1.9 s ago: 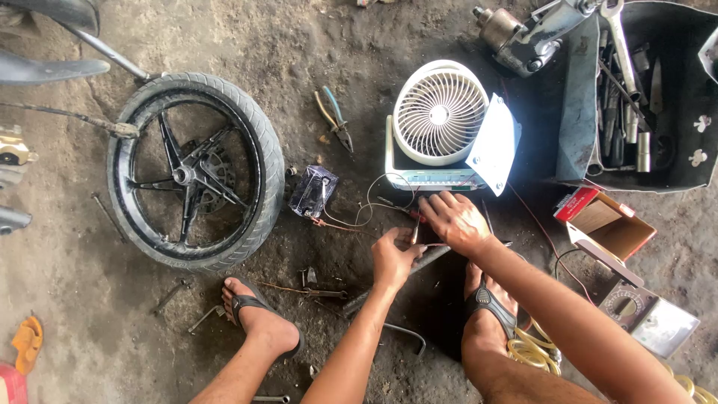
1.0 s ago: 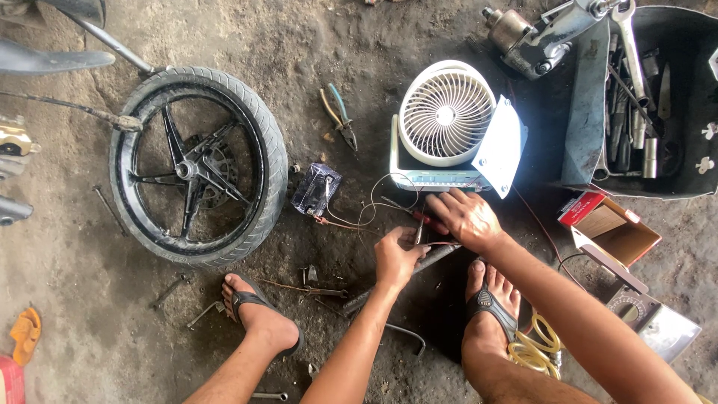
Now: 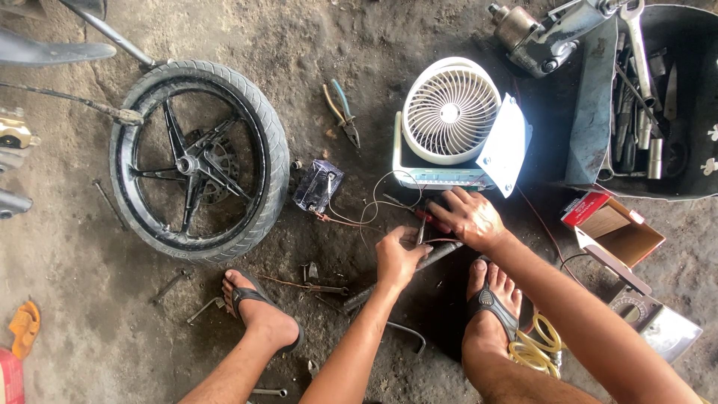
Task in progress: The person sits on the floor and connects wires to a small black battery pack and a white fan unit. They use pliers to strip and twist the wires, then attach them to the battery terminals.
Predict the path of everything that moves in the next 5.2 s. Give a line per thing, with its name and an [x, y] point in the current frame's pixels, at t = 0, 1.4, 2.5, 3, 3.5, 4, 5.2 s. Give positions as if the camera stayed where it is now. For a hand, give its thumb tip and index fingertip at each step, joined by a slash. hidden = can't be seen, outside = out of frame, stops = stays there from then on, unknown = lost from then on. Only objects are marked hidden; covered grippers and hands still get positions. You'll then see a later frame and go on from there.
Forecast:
thin copper-colored wires: [362, 220] [360, 220] [345, 215] stops
left hand: [427, 249]/[416, 235] [423, 255]/[411, 236] [408, 215]/[418, 197] [405, 205]/[415, 198] [414, 183]/[420, 176] [419, 199]/[429, 189] [409, 201]/[419, 196]
right hand: [441, 218]/[430, 202] [434, 212]/[433, 206] [426, 209]/[434, 207] [427, 208]/[434, 207] [431, 209]/[439, 207] [435, 205]/[438, 205] [436, 205]/[434, 203]

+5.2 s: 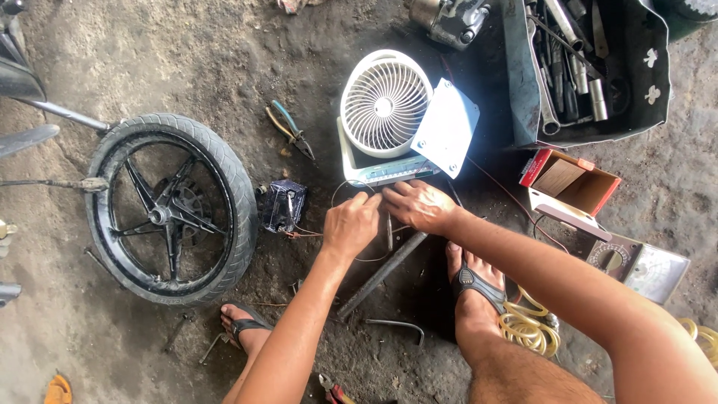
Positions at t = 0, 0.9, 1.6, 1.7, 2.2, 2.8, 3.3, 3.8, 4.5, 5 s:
left hand: [371, 206]/[379, 198] [378, 182]/[373, 171] [376, 180]/[372, 171] [377, 181]/[372, 171] [391, 177]/[393, 163] [409, 172]/[408, 163] [410, 172]/[407, 163] [415, 172]/[410, 165] [410, 161]/[409, 164] [411, 159]/[410, 165]

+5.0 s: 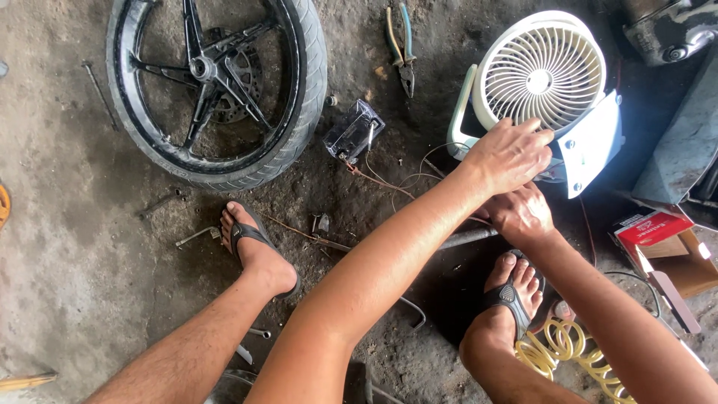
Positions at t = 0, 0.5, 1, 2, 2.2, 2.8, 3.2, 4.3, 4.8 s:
left hand: [535, 152]/[526, 156] [538, 153]/[531, 155] [531, 152]/[527, 153] [525, 165]/[528, 155] [522, 162]/[526, 154] [522, 160]/[528, 152] [496, 160]/[508, 143] [485, 153]/[489, 144] [486, 153]/[490, 145]
right hand: [482, 197]/[487, 201] [479, 203]/[487, 205] [482, 199]/[487, 199] [493, 196]/[493, 199] [493, 194]/[495, 198] [493, 194]/[495, 195] [496, 194]/[499, 194] stops

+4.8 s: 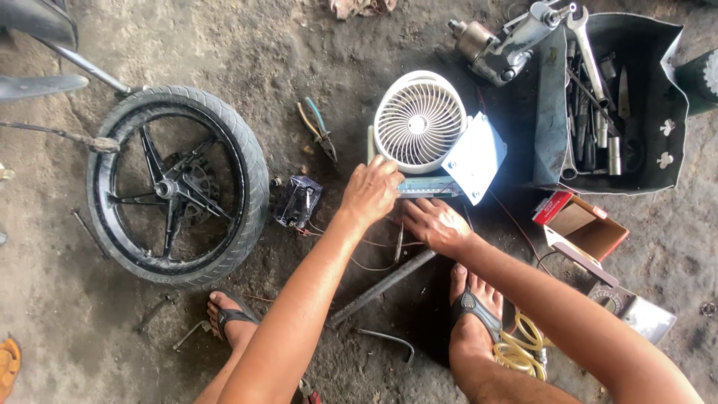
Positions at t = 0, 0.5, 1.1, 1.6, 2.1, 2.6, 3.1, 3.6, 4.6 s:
left hand: [396, 190]/[397, 183] [396, 191]/[397, 183] [397, 190]/[399, 180] [397, 191]/[398, 182] [398, 192]/[398, 181] [397, 190]/[398, 180] [398, 188]/[399, 183] [426, 167]/[430, 172] [419, 167]/[427, 172]
right hand: [402, 221]/[409, 218] [402, 218]/[408, 217] [400, 219]/[406, 216] [399, 222]/[405, 216] [400, 222]/[406, 217] [400, 221]/[407, 216] [397, 224]/[403, 220] [411, 220]/[418, 218] [422, 214]/[425, 218]

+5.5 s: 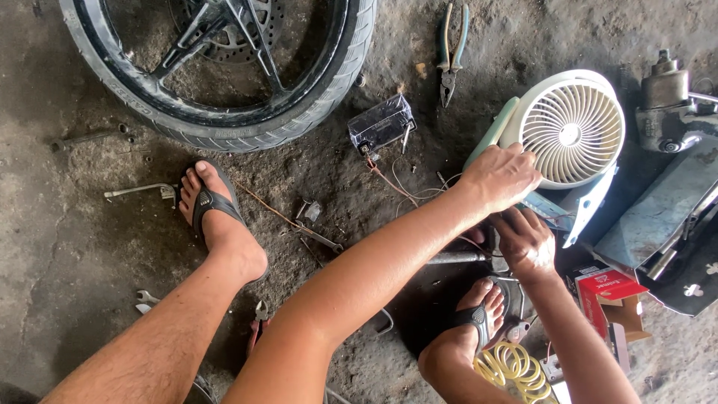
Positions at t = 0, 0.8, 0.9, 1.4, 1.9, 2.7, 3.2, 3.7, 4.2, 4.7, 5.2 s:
slim metal probe: [475, 241] [475, 241] [475, 241] [475, 241] [475, 241] [475, 241] [475, 241] [475, 241] [464, 235] [455, 230] [448, 225]
thin copper-colored wires: [401, 189] [401, 189] [401, 189] [401, 189] [401, 189] [401, 189] [401, 189] [401, 189] [401, 189] [401, 189] [432, 190]
left hand: [520, 171]/[515, 178] [522, 169]/[517, 177] [523, 169]/[515, 177] [514, 172]/[510, 178] [511, 178]/[507, 182] [504, 197]/[509, 190] [519, 212]/[526, 201] [520, 210]/[528, 201] [515, 204]/[518, 197] [518, 198]/[515, 199] [439, 239]/[439, 218]
right hand: [502, 219]/[492, 219] [499, 223]/[492, 220] [499, 222]/[491, 220] [497, 220]/[490, 222] [493, 219]/[489, 221] [486, 227]/[491, 227] [484, 226]/[487, 227] [484, 229]/[486, 228] [466, 228]/[471, 228] [472, 229]/[474, 238] [518, 231]/[519, 210]

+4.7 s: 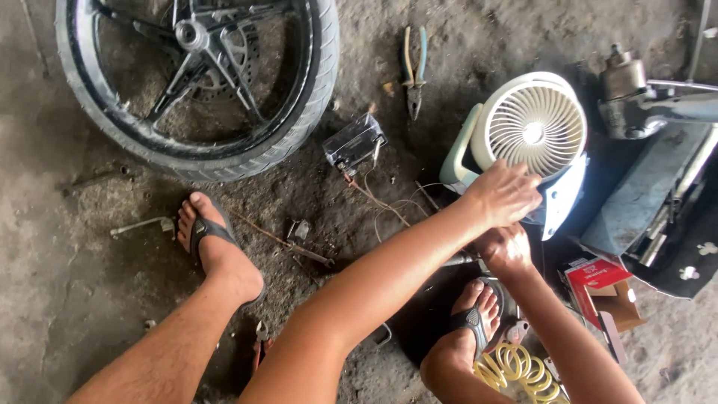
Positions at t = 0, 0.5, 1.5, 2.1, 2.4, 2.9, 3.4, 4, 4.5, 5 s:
small black battery pack: hidden hidden hidden hidden [482, 243] [495, 257] [497, 255] [492, 242] [492, 222] [496, 228]
slim metal probe: [451, 233] [451, 230] [377, 324] [373, 319] stops
thin copper-colored wires: [387, 206] [407, 197] [388, 222] [413, 241] stops
left hand: [518, 195]/[515, 196] [444, 243]/[441, 223] [377, 296]/[363, 289] [453, 208]/[456, 189] [474, 246]/[456, 228] [499, 243]/[473, 243] [462, 275]/[469, 252] [246, 320]/[265, 261] [280, 338]/[292, 300] [282, 329]/[294, 285]
right hand: [478, 230]/[482, 239] [513, 228]/[511, 208] [454, 302]/[461, 288] [471, 273]/[474, 260] [502, 273]/[494, 264] [504, 258]/[491, 257] [494, 264]/[492, 254] [493, 258]/[491, 238] [483, 239]/[506, 219] [485, 242]/[506, 221]

